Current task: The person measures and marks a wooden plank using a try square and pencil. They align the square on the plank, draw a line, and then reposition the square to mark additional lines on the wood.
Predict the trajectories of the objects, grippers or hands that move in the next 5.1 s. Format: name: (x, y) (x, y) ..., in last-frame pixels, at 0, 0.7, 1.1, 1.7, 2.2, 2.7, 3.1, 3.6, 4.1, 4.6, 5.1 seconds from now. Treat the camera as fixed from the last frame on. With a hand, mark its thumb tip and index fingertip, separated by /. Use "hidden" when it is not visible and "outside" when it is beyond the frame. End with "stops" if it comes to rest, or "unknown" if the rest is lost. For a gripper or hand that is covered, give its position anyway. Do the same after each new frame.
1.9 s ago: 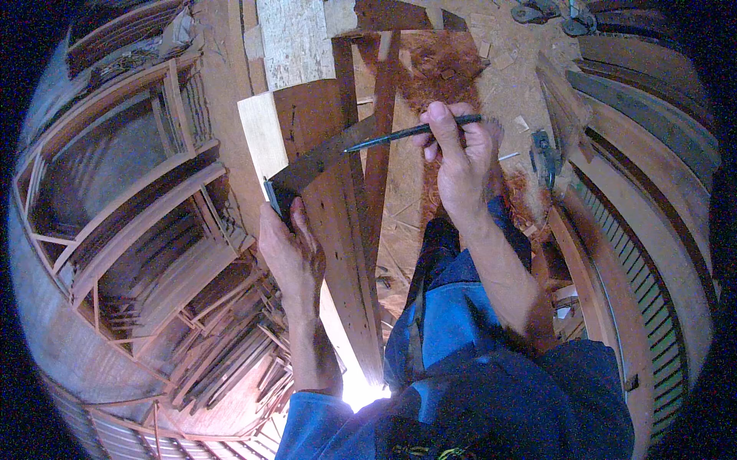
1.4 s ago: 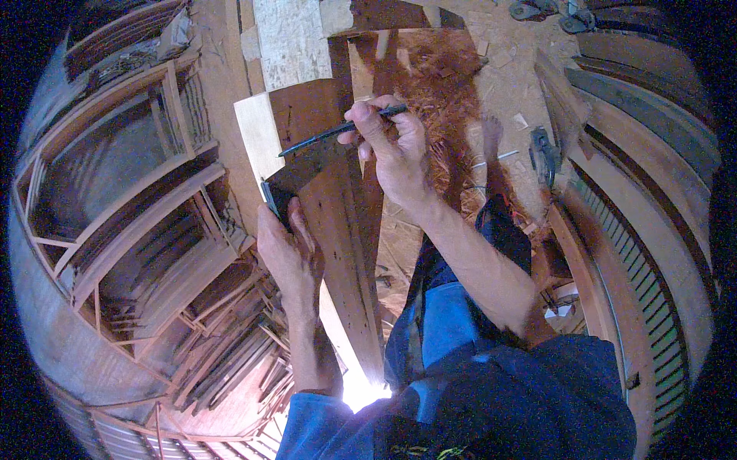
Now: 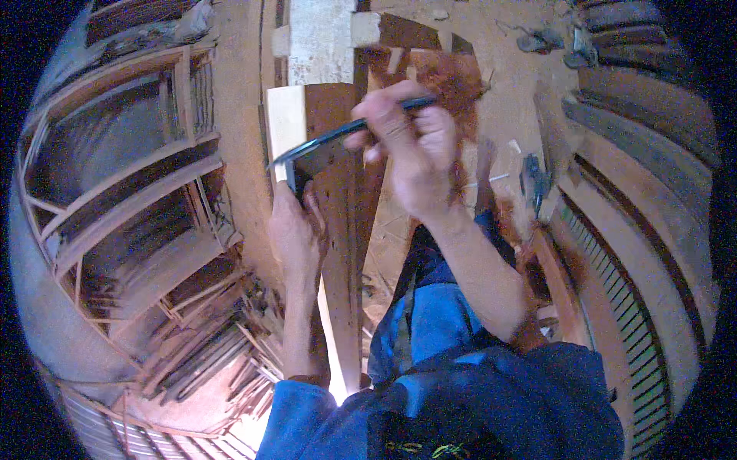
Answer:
try square with steel blade and black handle: (313, 162) (368, 307) (373, 365) (365, 398) (357, 405) (351, 397) (351, 392) stops
dark pencil: (349, 129) (450, 221) (385, 314) hidden hidden hidden hidden hidden hidden hidden hidden
left hand: (306, 185)/(296, 191) (364, 317)/(356, 316) (375, 371)/(378, 363) (367, 401)/(366, 397) (353, 400)/(351, 405) (341, 393)/(352, 396) stops
right hand: (378, 107)/(362, 115) (451, 195)/(456, 209) (348, 304)/(363, 303) (364, 399)/(356, 390) (354, 403)/(352, 396) (345, 400)/(341, 395) stops

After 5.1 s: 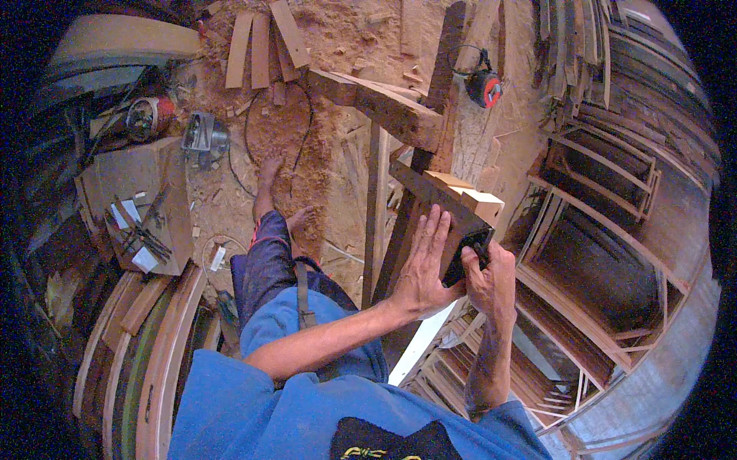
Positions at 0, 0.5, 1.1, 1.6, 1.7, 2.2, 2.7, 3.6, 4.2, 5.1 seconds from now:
dark pencil: hidden hidden (426, 146) (420, 139) (410, 140) (459, 173) (414, 152) hidden hidden hidden
right hand: (467, 245)/(471, 243) (499, 228)/(508, 239) (421, 156)/(427, 148) (421, 156)/(425, 149) (410, 152)/(415, 145) (445, 179)/(470, 175) (415, 161)/(418, 152) (461, 254)/(473, 246) stops

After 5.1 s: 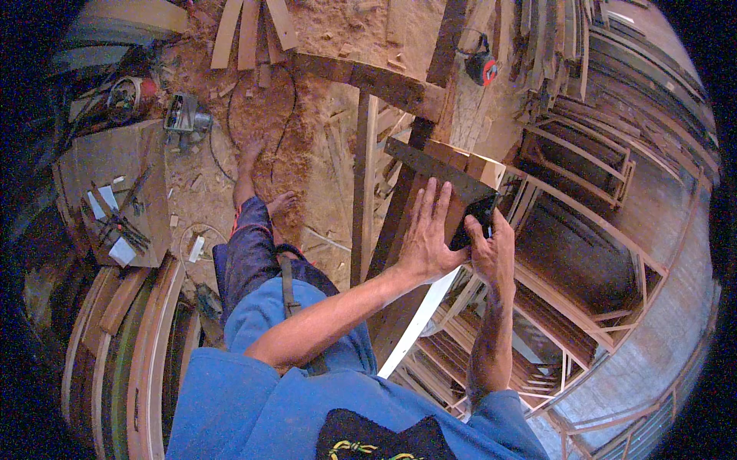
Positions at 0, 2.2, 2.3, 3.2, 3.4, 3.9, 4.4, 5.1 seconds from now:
try square with steel blade and black handle: (451, 176) (448, 179) (448, 179) (450, 178) (444, 196) stops
dark pencil: hidden (417, 130) (418, 130) hidden hidden hidden hidden (434, 149)
right hand: (468, 217)/(474, 207) (411, 132)/(420, 126) (411, 133)/(421, 127) (465, 220)/(473, 213) (456, 237)/(462, 234) (454, 241)/(459, 236) (453, 240)/(458, 238) (428, 151)/(436, 148)

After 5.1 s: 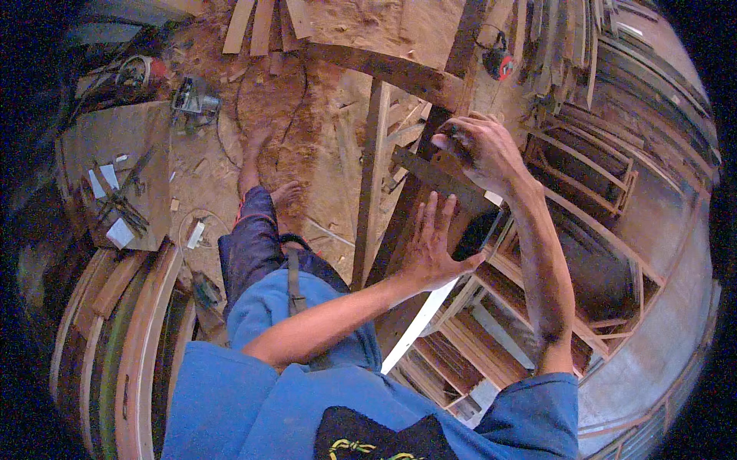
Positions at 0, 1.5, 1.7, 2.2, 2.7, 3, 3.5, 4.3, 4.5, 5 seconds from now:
dark pencil: (451, 138) hidden hidden hidden hidden hidden hidden hidden (548, 237) (437, 149)
left hand: (481, 261)/(447, 195) (478, 263)/(448, 196) (471, 265)/(447, 199) (468, 268)/(446, 201) (469, 268)/(446, 201) (469, 267)/(446, 201) (465, 268)/(445, 201) (469, 268)/(445, 201) (476, 269)/(446, 202) (477, 266)/(451, 205)
right hand: (447, 139)/(454, 137) (489, 220)/(496, 217) (470, 233)/(473, 225) (471, 231)/(473, 228) (471, 232)/(473, 230) (470, 232)/(474, 229) (472, 232)/(474, 228) (471, 232)/(473, 228) (533, 217)/(525, 223) (436, 154)/(436, 141)

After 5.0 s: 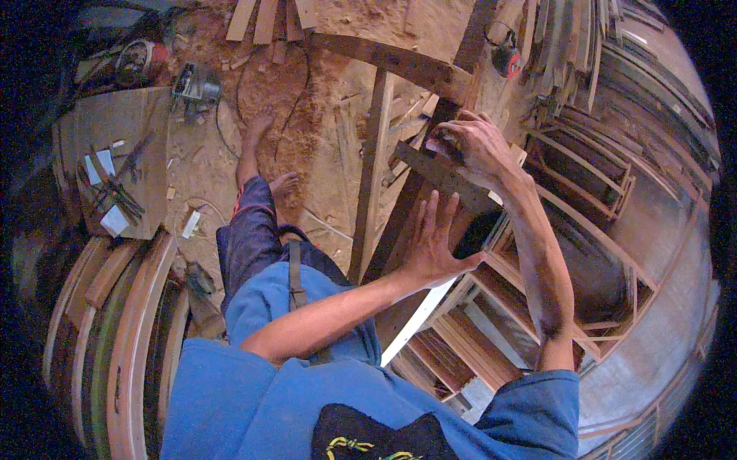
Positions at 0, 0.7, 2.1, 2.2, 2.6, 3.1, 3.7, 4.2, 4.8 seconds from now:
try square with steel blade and black handle: (458, 187) (459, 189) (428, 169) (447, 175) (466, 213) (484, 199) (487, 200) (489, 200) (482, 200)
dark pencil: (443, 140) (461, 154) (451, 277) (452, 288) (472, 306) (496, 289) (509, 268) (523, 251) (517, 206)
left hand: (480, 259)/(455, 197) (483, 260)/(452, 194) (407, 225)/(381, 205) (414, 235)/(392, 216) (437, 220)/(427, 217) (463, 203)/(445, 197) (469, 205)/(447, 199) stops
right hand: (442, 145)/(443, 133) (447, 155)/(460, 151) (453, 274)/(451, 261) (456, 279)/(456, 269) (476, 298)/(475, 297) (501, 289)/(495, 278) (523, 272)/(514, 267) (537, 255)/(527, 250) (530, 204)/(521, 202)

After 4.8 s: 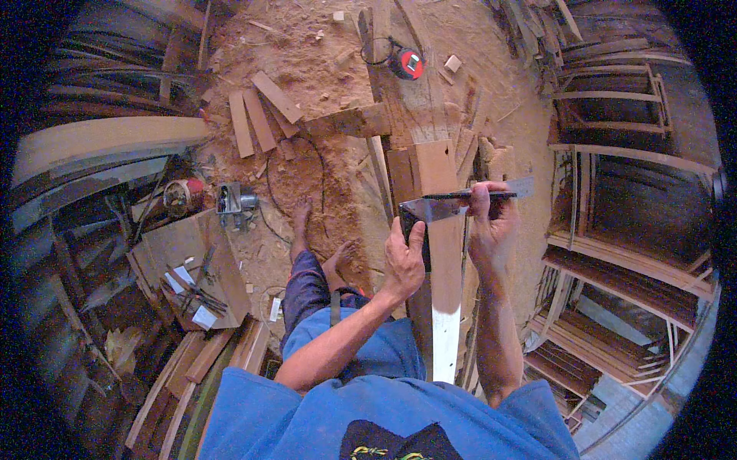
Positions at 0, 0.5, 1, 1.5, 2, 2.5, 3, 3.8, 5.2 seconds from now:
try square with steel blade and black handle: (443, 207) (423, 209) (447, 172) (445, 167) (443, 167) (438, 171) (442, 170) (445, 187) (443, 183)
dark pencil: (469, 195) (435, 201) (501, 188) (501, 185) (493, 165) (475, 154) (475, 144) (499, 162) (481, 163)
left hand: (421, 219)/(413, 220) (421, 219)/(409, 216) (417, 189)/(407, 189) (416, 180)/(407, 182) (417, 178)/(411, 182) (417, 184)/(412, 189) (417, 184)/(409, 192) (420, 200)/(409, 207) (419, 198)/(416, 202)
right hand: (478, 186)/(476, 188) (437, 192)/(443, 195) (520, 180)/(513, 185) (520, 174)/(512, 181) (509, 153)/(503, 161) (486, 142)/(482, 149) (478, 130)/(479, 143) (512, 150)/(508, 157) (492, 149)/(487, 158)

